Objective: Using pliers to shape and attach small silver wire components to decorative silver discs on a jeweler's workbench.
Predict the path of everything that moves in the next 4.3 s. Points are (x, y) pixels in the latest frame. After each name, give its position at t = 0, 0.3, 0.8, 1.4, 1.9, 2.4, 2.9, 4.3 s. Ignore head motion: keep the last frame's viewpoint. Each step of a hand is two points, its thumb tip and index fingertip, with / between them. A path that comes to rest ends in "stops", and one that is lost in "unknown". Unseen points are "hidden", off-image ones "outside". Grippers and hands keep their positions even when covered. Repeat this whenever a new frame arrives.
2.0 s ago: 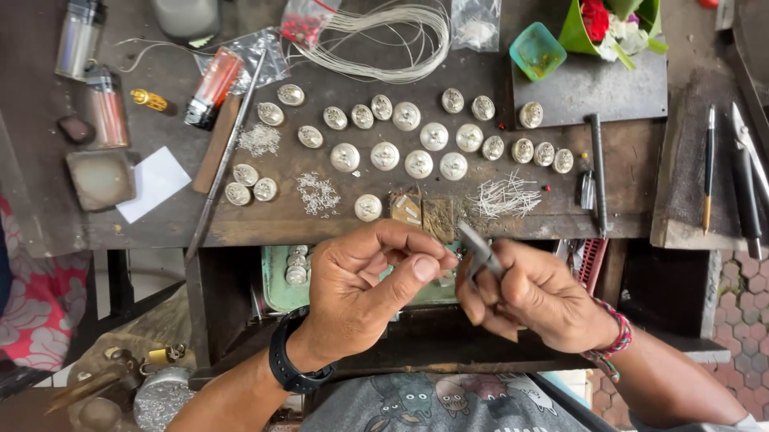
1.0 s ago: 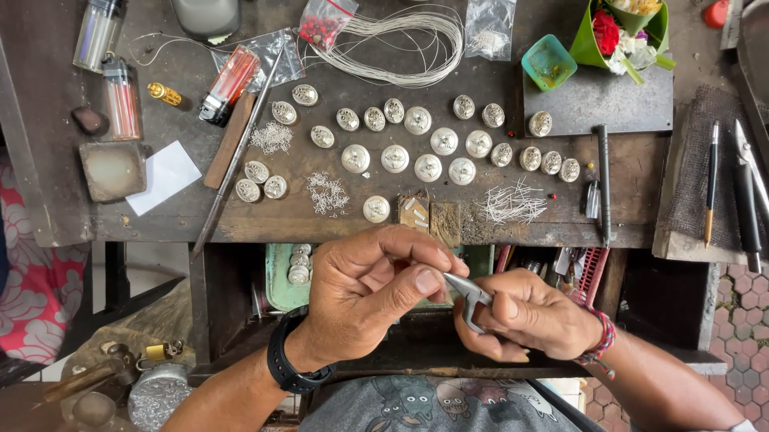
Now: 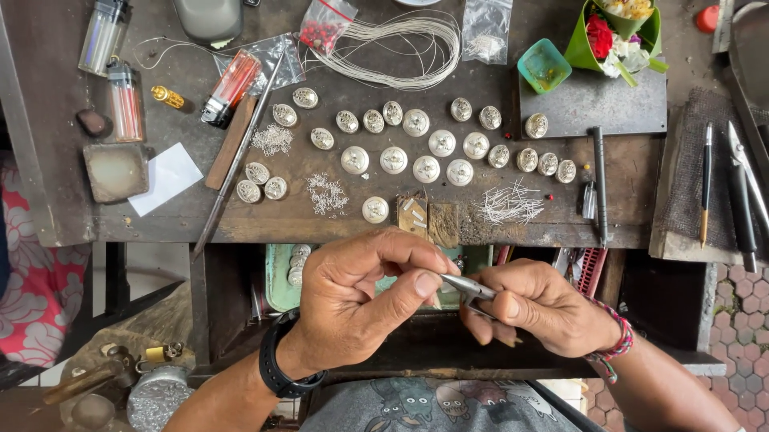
steel needle-nose pliers: (481, 292) (483, 296) (472, 293) (476, 272) (476, 270) (473, 271) (477, 290) (477, 277)
small silver wire piece: (441, 276) (441, 280) (434, 274) (434, 264) (432, 262) (429, 262) (438, 269) (436, 264)
left hand: (430, 277)/(440, 270) (431, 284)/(439, 275) (428, 283)/(429, 272) (424, 274)/(424, 260) (422, 273)/(424, 258) (422, 271)/(422, 261) (429, 274)/(435, 264) (431, 272)/(442, 258)
right hand: (501, 307)/(489, 339) (496, 313)/(506, 325) (472, 311)/(481, 302) (469, 292)/(496, 278) (467, 277)/(502, 277) (464, 284)/(495, 276) (498, 307)/(481, 334) (474, 297)/(496, 282)

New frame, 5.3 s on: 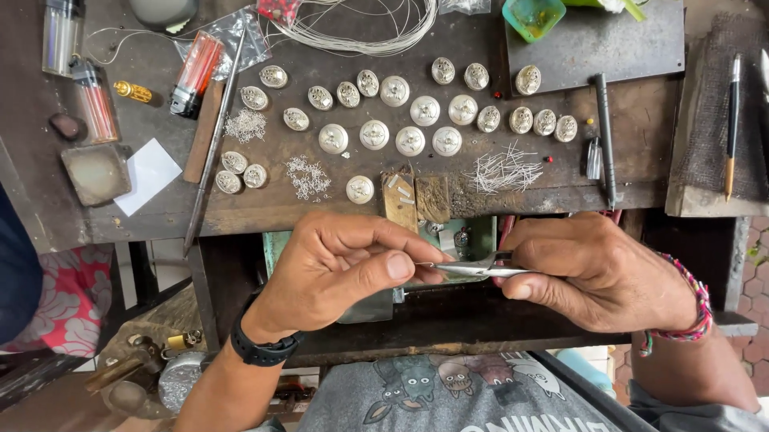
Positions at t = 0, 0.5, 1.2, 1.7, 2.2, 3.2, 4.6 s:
steel needle-nose pliers: (488, 270) (485, 264) (465, 271) (463, 269) (461, 270) (456, 264) (458, 279)
small silver wire piece: (427, 264) (426, 257) (411, 251) (408, 250) (407, 252) (400, 244) (404, 258)
left hand: (410, 264)/(435, 256) (413, 269)/(429, 251) (407, 260)/(415, 243) (390, 247)/(417, 244) (392, 247)/(415, 248) (384, 241)/(396, 240) (391, 251)/(394, 242)
right hand: (515, 290)/(518, 291) (505, 284)/(506, 286) (473, 292)/(483, 285) (471, 291)/(487, 288) (469, 292)/(483, 288) (461, 285)/(468, 277) (486, 286)/(510, 320)

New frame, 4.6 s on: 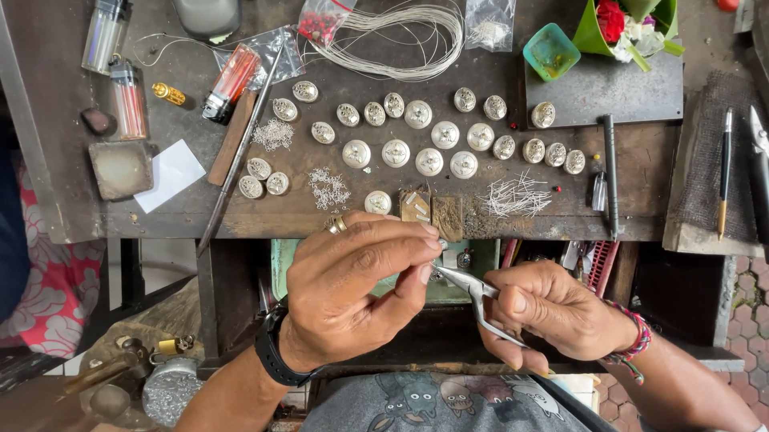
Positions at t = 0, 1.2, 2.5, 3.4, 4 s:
steel needle-nose pliers: (479, 290) (465, 298) (460, 286) (492, 281) (535, 261)
small silver wire piece: (434, 265) (425, 268) (420, 258) (424, 260) (484, 277)
left hand: (427, 256)/(433, 247) (418, 261)/(416, 253) (408, 250)/(421, 257) (409, 247)/(426, 252) (473, 284)/(474, 282)
right hand: (509, 297)/(526, 332) (479, 316)/(484, 343) (477, 302)/(488, 332) (472, 312)/(498, 316) (493, 284)/(541, 294)

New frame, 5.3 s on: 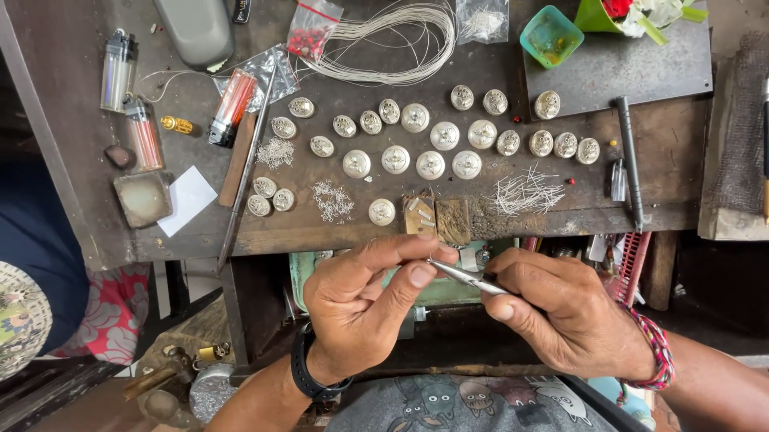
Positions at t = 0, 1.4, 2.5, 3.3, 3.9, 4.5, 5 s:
steel needle-nose pliers: (483, 284) (474, 285) (477, 285) (478, 284) (482, 288) (478, 270) (492, 249)
small silver wire piece: (429, 259) (424, 260) (428, 258) (389, 269) (310, 227) hidden hidden
left hand: (427, 269)/(433, 244) (417, 269)/(407, 241) (415, 269)/(396, 247) (373, 266)/(346, 250) (303, 229)/(298, 228) (293, 212)/(288, 206) (366, 240)/(348, 228)
right hand: (498, 304)/(504, 307) (477, 306)/(488, 291) (482, 303)/(490, 299) (486, 315)/(481, 308) (481, 312)/(492, 299) (471, 288)/(485, 284) (511, 279)/(527, 267)

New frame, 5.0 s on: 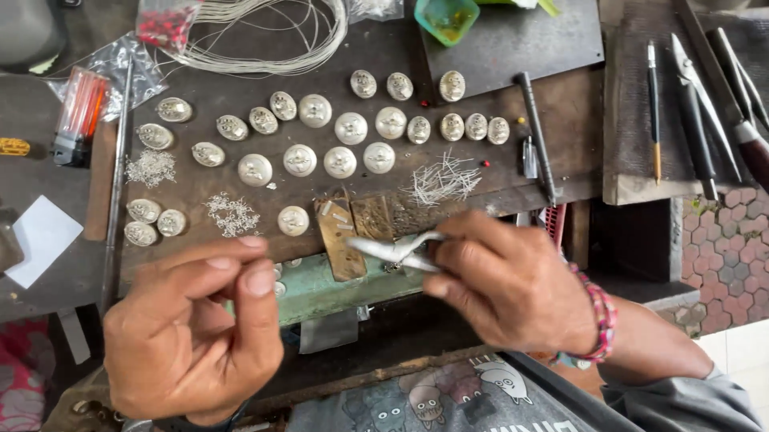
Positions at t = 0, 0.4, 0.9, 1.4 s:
steel needle-nose pliers: (406, 254) (491, 225) (490, 227) (479, 229)
left hand: (261, 268)/(232, 260) (355, 264)/(344, 259) (367, 272)/(353, 261) (371, 274)/(359, 260)
right hand: (428, 285)/(445, 266) (505, 252)/(535, 243) (512, 256)/(534, 249) (497, 249)/(521, 246)

